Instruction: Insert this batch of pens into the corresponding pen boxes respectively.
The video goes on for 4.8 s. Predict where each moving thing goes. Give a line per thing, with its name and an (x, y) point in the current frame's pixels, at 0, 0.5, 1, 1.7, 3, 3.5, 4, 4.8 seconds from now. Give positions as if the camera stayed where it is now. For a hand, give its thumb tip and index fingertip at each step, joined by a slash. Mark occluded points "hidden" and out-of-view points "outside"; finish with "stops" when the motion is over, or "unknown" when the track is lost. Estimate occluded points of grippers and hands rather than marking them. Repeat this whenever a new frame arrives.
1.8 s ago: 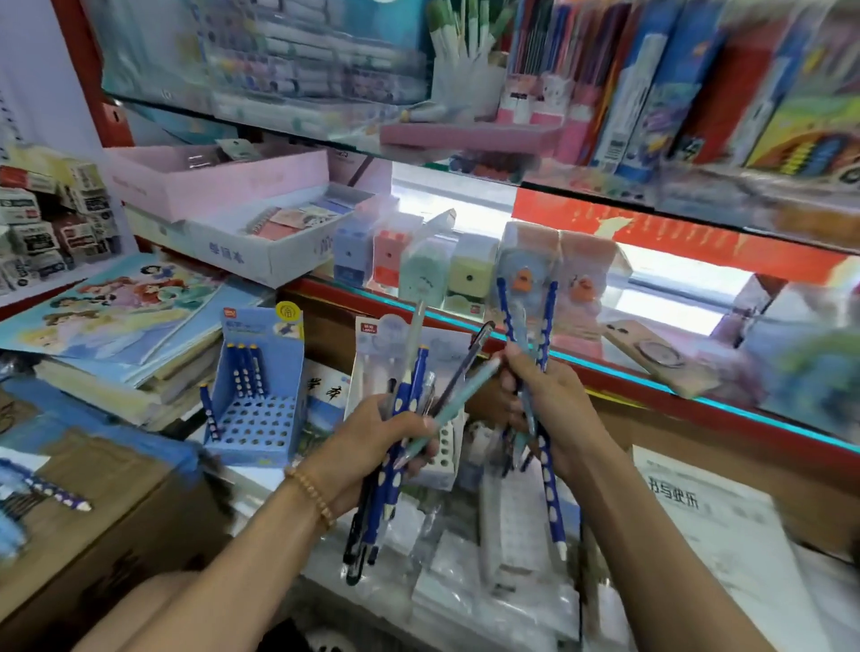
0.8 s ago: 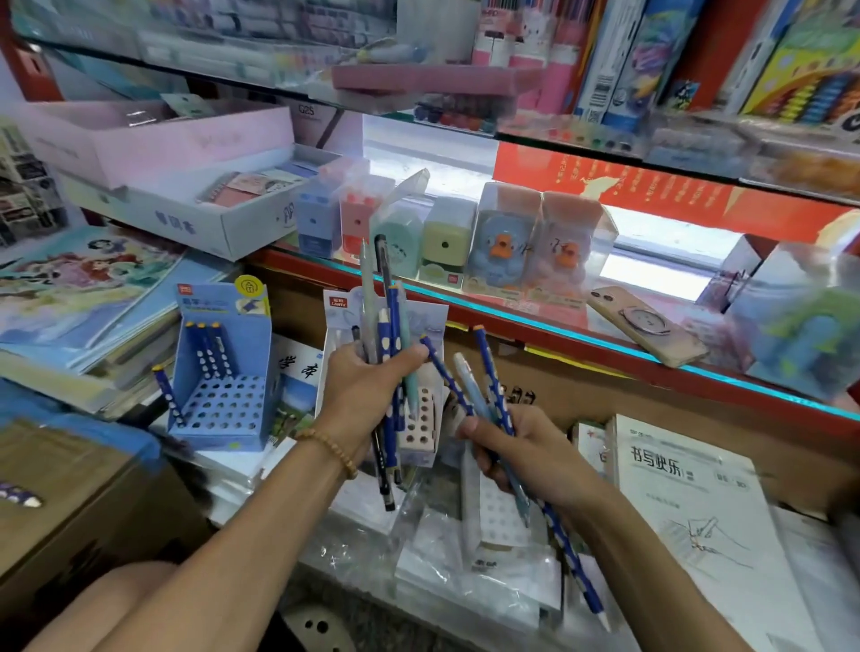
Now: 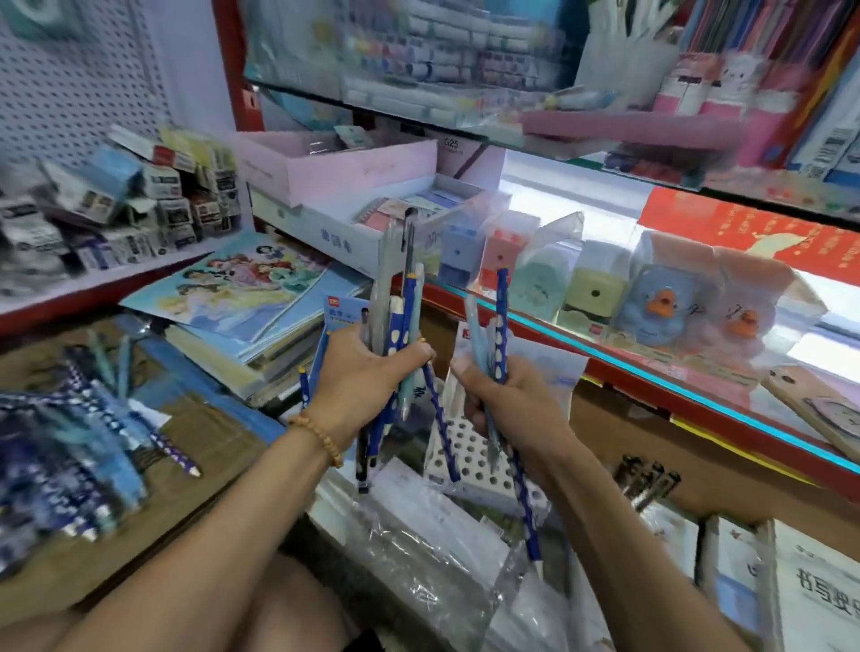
bunch of assorted pens: (386, 350) (299, 336) (199, 346) (182, 354) (220, 363) (260, 395) (218, 380) (214, 380)
blue dotted pencil: (439, 419) (351, 380) (342, 349) (317, 360) hidden hidden hidden hidden
blue dotted pencil: (524, 504) (417, 453) (370, 429) (350, 431) (342, 396) (344, 358) (319, 336) (347, 350)
blue dotted pencil: (500, 333) (390, 307) (384, 309) (341, 325) (359, 279) (397, 261) (395, 282) (403, 313)
light blue gel pen: (480, 360) (368, 320) (374, 316) (337, 332) (343, 290) (359, 288) (376, 286) (384, 314)
mint green gel pen: (411, 336) (323, 342) (222, 334) (207, 344) (244, 355) (294, 377) (251, 367) (238, 358)
black gel pen: (407, 262) (315, 249) (187, 266) (180, 276) (224, 285) (296, 310) (256, 288) (229, 298)
left hand: (426, 346)/(418, 340) (339, 323)/(332, 325) (235, 328)/(226, 332) (227, 338)/(211, 341) (263, 345)/(250, 352) (312, 378)/(310, 374) (270, 377)/(262, 378) (255, 356)/(251, 365)
right hand: (454, 356)/(463, 387) (352, 340)/(360, 356) (354, 329)/(356, 342) (326, 344)/(335, 361) (329, 295)/(326, 311) (354, 260)/(357, 271) (352, 290)/(366, 314) (361, 321)/(365, 328)

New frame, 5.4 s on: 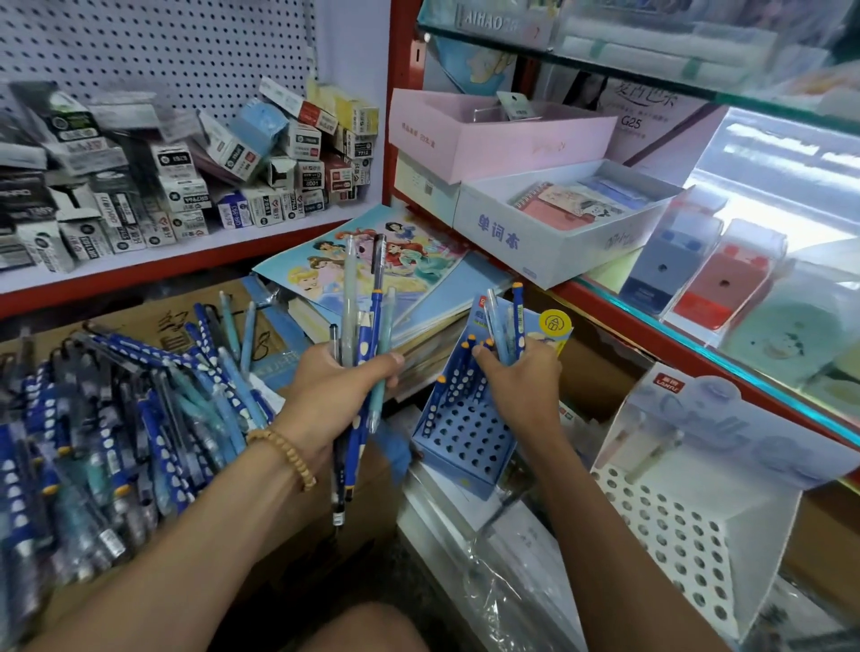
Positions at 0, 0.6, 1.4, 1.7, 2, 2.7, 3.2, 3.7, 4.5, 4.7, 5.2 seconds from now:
bunch of assorted pens: (352, 376) (356, 372) (406, 380) (442, 391) (524, 430) (564, 469) (554, 460) (559, 464) (582, 504) (563, 486) (551, 474)
blue dotted pencil: (519, 329) (480, 338) (506, 397) (648, 402) (677, 454) outside (813, 471) (760, 468) (761, 477) (839, 480) outside
light blue gel pen: (497, 333) (461, 342) (467, 416) (533, 475) (628, 558) (799, 522) (732, 476) (690, 474) stops
mint green gel pen: hidden hidden hidden (628, 419) (654, 478) outside (794, 479) (746, 478) (695, 489) (685, 483) (784, 515)
mint green gel pen: (382, 360) (382, 357) (437, 369) (477, 376) (565, 420) (609, 452) (593, 445) (602, 453) (631, 502) (610, 480) (592, 459)
black gel pen: (376, 285) (378, 278) (439, 281) (483, 284) (581, 318) (620, 365) (607, 369) (624, 374) (664, 412) (644, 391) (615, 378)
left hand: (401, 354)/(388, 366) (402, 350)/(392, 358) (460, 375)/(441, 375) (503, 392)/(479, 390) (590, 440)/(570, 431) (624, 470)/(616, 482) (610, 452)/(601, 460) (619, 463)/(608, 466) (659, 520)/(656, 509) (637, 504)/(627, 496) (606, 472)/(604, 481)
right hand: (477, 342)/(491, 356) (450, 354)/(463, 369) (473, 402)/(471, 454) (584, 408)/(574, 442) (580, 493)/(581, 493) (801, 486)/(791, 475) (734, 466)/(745, 482) (691, 471)/(696, 483) (753, 424)/(720, 423) (759, 439)/(738, 463) (815, 488)/(818, 508)

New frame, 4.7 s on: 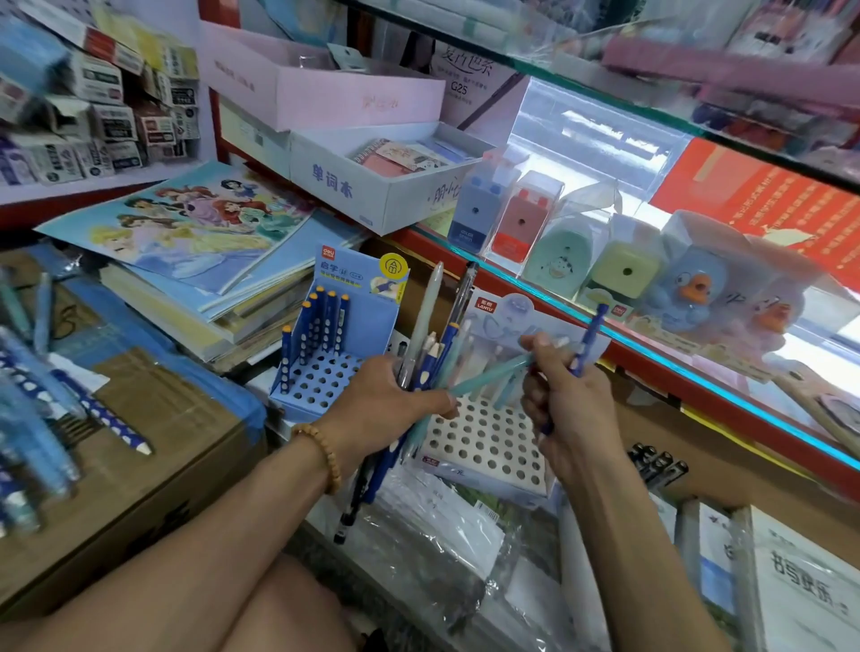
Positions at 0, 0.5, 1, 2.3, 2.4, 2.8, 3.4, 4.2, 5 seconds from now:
bunch of assorted pens: (399, 401) (391, 395) (402, 393) (327, 394) (290, 389) (167, 366) (171, 355) (211, 360) (290, 378)
blue dotted pencil: (582, 352) (652, 375) (617, 367) (474, 367) (433, 346) (364, 319) (354, 324) (345, 318) hidden
mint green gel pen: (489, 376) (563, 393) (551, 394) hidden hidden (536, 398) stops
mint green gel pen: (437, 387) (423, 376) (434, 380) (364, 367) (321, 365) (206, 342) (220, 333) (265, 338) (390, 329)
black gel pen: (457, 309) (437, 303) (452, 311) (365, 294) (313, 287) (181, 255) (184, 241) (247, 257) (350, 284)
left hand: (458, 401)/(450, 397) (437, 384)/(435, 390) (451, 385)/(444, 394) (384, 368)/(374, 388) (343, 360)/(332, 382) (228, 326)/(214, 352) (228, 316)/(217, 335) (271, 333)/(256, 344) (355, 349)/(350, 362)
right hand: (539, 335)/(526, 356) (583, 369)/(588, 384) (567, 370)/(577, 390) (479, 344)/(474, 351) (437, 331)/(440, 328) (374, 302)/(375, 313) (360, 301)/(365, 317) (364, 304)/(360, 318) (411, 281)/(405, 306)

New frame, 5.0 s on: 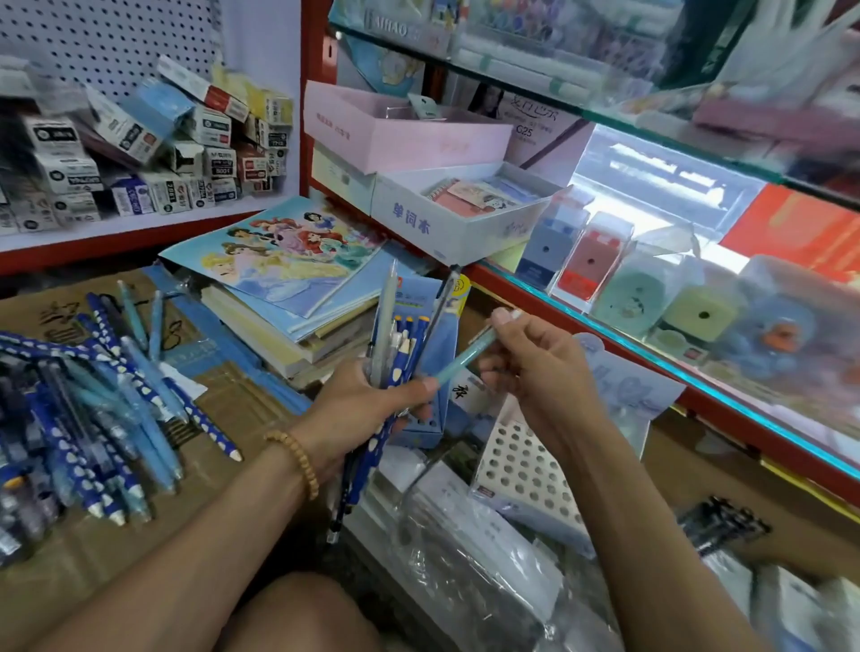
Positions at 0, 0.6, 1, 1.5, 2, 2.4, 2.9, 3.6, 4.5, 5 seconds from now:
bunch of assorted pens: (376, 401) (479, 433) (482, 433) (482, 439) (497, 450) (526, 471) (628, 536) (606, 571) (547, 533) (311, 420)
mint green gel pen: (464, 359) (652, 439) (634, 442) (615, 445) hidden hidden hidden (617, 442) stops
black gel pen: (435, 316) (547, 373) (554, 372) (560, 377) (581, 406) (746, 465) (799, 561) (741, 551) hidden hidden
blue dotted pencil: hidden hidden hidden hidden hidden hidden hidden hidden (634, 442) (470, 322)
blue dotted pencil: hidden hidden hidden hidden hidden hidden hidden hidden (557, 552) (323, 427)
left hand: (437, 377)/(431, 390) (543, 429)/(524, 443) (542, 432)/(529, 441) (544, 441)/(532, 445) (555, 466)/(548, 466) (592, 483)/(583, 484) (702, 531)/(702, 533) (670, 567)/(664, 562) (615, 502)/(602, 514) (368, 374)/(356, 379)
right hand: (492, 316)/(483, 339) (712, 426)/(712, 421) (665, 424)/(663, 414) (631, 418)/(625, 427) (612, 366)/(603, 393) (820, 437)/(801, 440) (828, 545)/(821, 559) (755, 538)/(751, 550) (675, 398)/(659, 407) (488, 304)/(485, 306)

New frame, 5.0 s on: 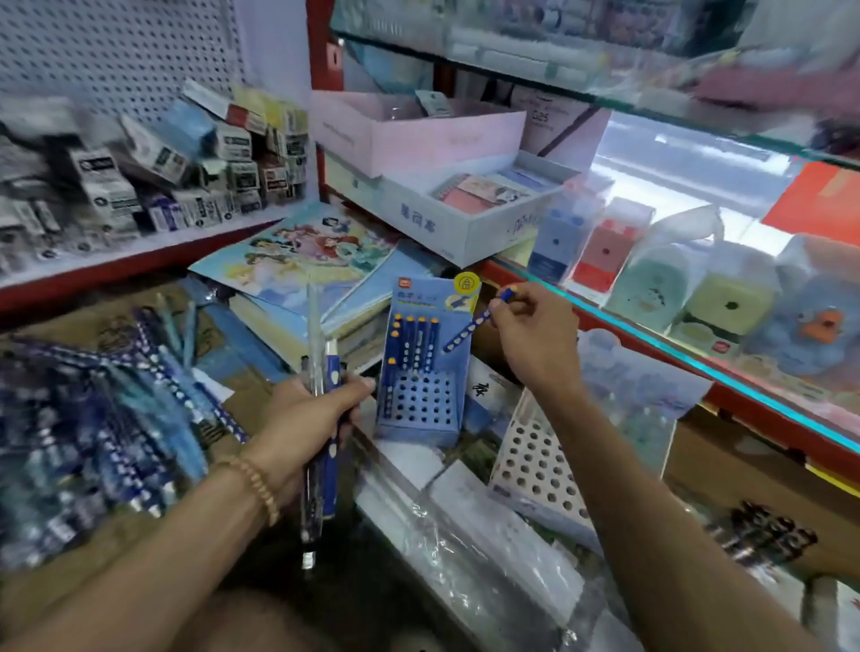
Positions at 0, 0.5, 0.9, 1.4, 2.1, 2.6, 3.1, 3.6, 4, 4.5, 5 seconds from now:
bunch of assorted pens: (318, 423) (310, 400) (314, 394) (339, 398) (351, 393) (347, 390) (339, 390) (333, 379) (344, 380) (359, 390) (356, 401)
blue dotted pencil: (477, 323) (450, 343) (444, 348) hidden hidden hidden hidden hidden hidden hidden hidden
blue dotted pencil: (331, 430) (324, 411) (329, 408) (350, 416) (431, 341) (409, 360) (479, 330) (460, 352) (452, 349) hidden hidden
translucent white gel pen: hidden hidden hidden hidden hidden (359, 379) (353, 374) (349, 371) (362, 365) (383, 362) (442, 345)
left hand: (373, 378)/(361, 383) (365, 357)/(354, 366) (369, 358)/(360, 365) (401, 378)/(388, 379) (410, 353)/(401, 379) (395, 342)/(392, 354) (386, 347)/(380, 355) (383, 340)/(376, 346) (393, 351)/(387, 356) (417, 369)/(404, 377) (419, 356)/(413, 382)
right hand: (496, 303)/(492, 306) (460, 326)/(455, 330) (450, 336)/(446, 345) (379, 320)/(390, 340) (420, 336)/(413, 355) (429, 370)/(429, 388) (503, 317)/(495, 314) (468, 334)/(466, 344) (454, 336)/(456, 347) (393, 329)/(405, 358) (477, 307)/(458, 312)

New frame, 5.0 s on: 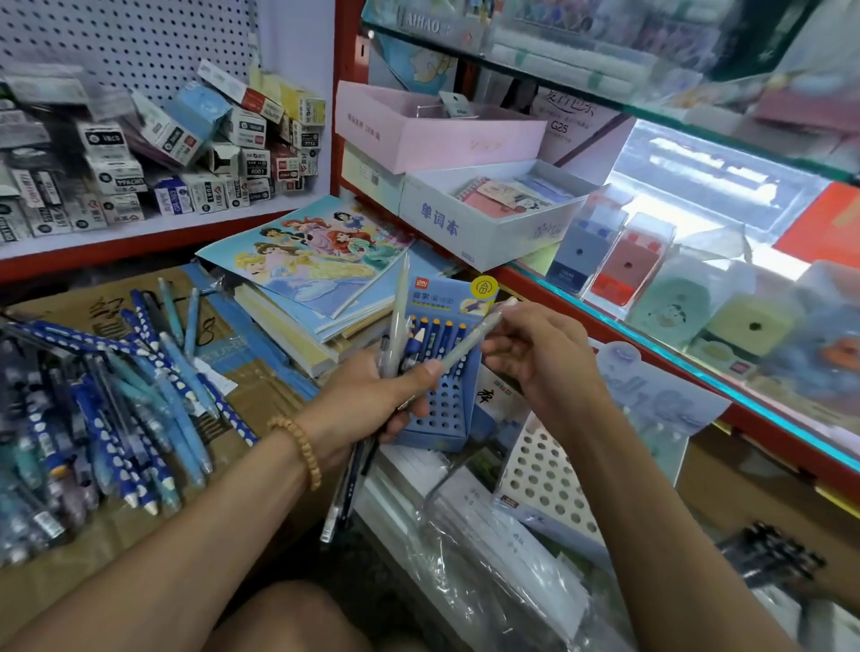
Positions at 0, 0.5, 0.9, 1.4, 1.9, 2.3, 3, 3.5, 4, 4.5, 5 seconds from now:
bunch of assorted pens: (374, 401) (465, 459) (473, 451) (477, 448) (477, 448) (474, 453) (419, 441) (364, 400) (339, 409) (347, 406) (349, 408)
translucent white gel pen: (464, 348) (637, 391) (609, 432) (594, 425) (580, 428) hidden hidden hidden hidden hidden hidden
blue dotted pencil: hidden hidden hidden hidden hidden (510, 427) (533, 388) (468, 368) (455, 348) (436, 347) (415, 367)
left hand: (442, 358)/(433, 384) (525, 412)/(521, 448) (528, 408)/(530, 435) (537, 413)/(523, 442) (539, 423)/(530, 442) (545, 443)/(530, 452) (477, 407)/(470, 422) (414, 363)/(408, 371) (388, 368)/(381, 381) (392, 371)/(390, 379) (395, 377)/(394, 387)
right hand: (502, 311)/(483, 315) (689, 372)/(675, 379) (633, 406)/(632, 420) (611, 406)/(619, 407) (603, 402)/(604, 405) (525, 401)/(514, 412) (535, 359)/(522, 384) (486, 361)/(485, 372) (466, 334)/(466, 346) (442, 332)/(451, 348) (417, 349)/(423, 360)

